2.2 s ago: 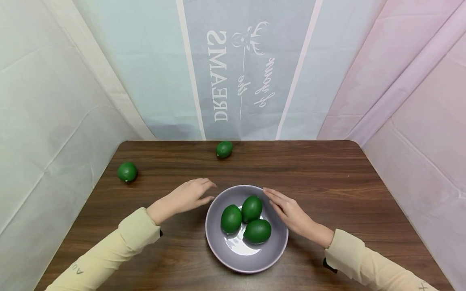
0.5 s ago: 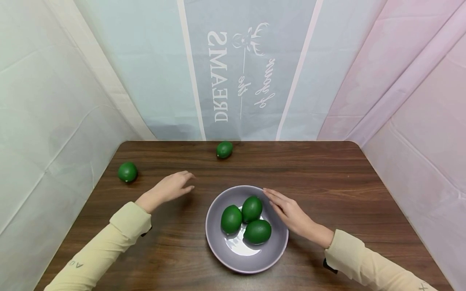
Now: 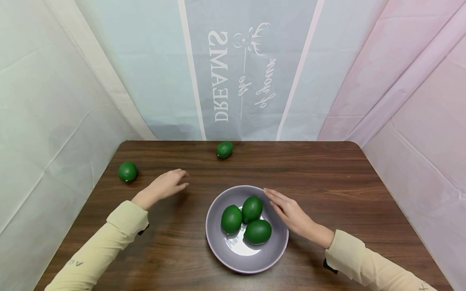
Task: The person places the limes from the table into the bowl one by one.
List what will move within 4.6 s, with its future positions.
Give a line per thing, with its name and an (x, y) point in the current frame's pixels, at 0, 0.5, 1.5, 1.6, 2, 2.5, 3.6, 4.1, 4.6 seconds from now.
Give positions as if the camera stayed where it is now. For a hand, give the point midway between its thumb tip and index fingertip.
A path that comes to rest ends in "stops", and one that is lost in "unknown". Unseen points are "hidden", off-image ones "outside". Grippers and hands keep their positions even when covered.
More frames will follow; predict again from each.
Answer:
left hand: (190, 181) (184, 180) (172, 175) (171, 175) (167, 172) (158, 168) (140, 163) (134, 163) (129, 165)

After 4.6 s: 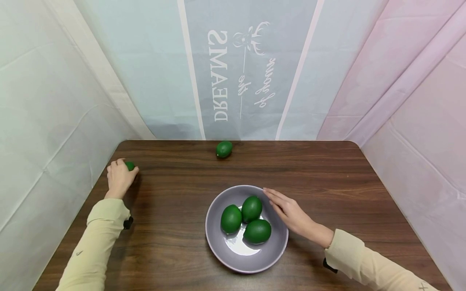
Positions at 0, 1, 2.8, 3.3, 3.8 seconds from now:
green lime: (128, 170) (128, 169) (140, 168) (148, 166) (156, 164)
left hand: (128, 164) (128, 168) (142, 166) (150, 164) (158, 163)

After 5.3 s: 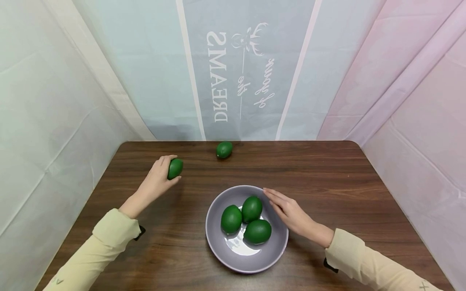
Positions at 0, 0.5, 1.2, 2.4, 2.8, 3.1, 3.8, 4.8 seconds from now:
green lime: (174, 168) (181, 172) (191, 179) (211, 197) (217, 205) (221, 212) (230, 226) (234, 241)
left hand: (180, 167) (187, 171) (199, 179) (219, 198) (225, 206) (230, 212) (240, 231) (244, 248)

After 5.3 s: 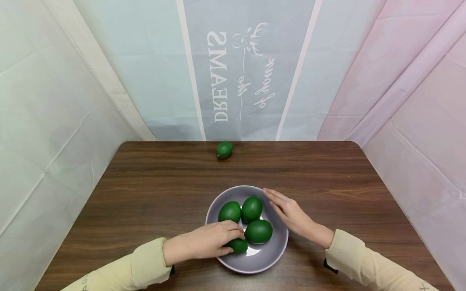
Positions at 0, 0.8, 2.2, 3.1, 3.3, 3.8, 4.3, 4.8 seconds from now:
left hand: (242, 248) (238, 214) (224, 177) (220, 165) (219, 162) (219, 156) (220, 151) (223, 148)

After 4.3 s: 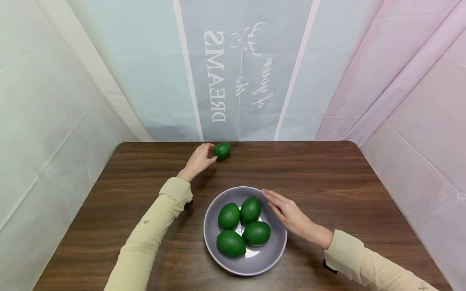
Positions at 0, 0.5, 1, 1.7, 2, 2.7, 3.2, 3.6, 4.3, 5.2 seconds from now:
green lime: (222, 150) (222, 150) (222, 149) (223, 149) (224, 150) (227, 158) (227, 161) (229, 163) (231, 164) (231, 168)
left hand: (218, 151) (221, 149) (223, 148) (227, 148) (229, 149) (233, 158) (233, 162) (235, 163) (238, 165) (237, 169)

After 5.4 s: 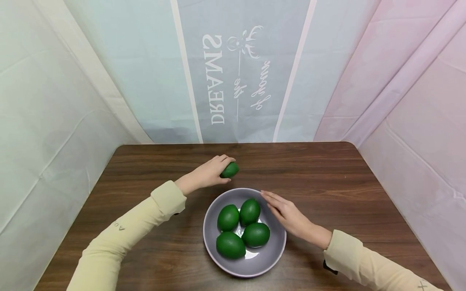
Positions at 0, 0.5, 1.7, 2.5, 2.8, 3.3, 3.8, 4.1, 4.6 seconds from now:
green lime: (229, 170) (231, 175) (239, 198) (248, 219) (250, 228) (253, 238) (254, 251) (256, 256) (256, 258)
left hand: (236, 171) (238, 177) (248, 202) (257, 223) (260, 232) (261, 244) (263, 256) (264, 262) (264, 262)

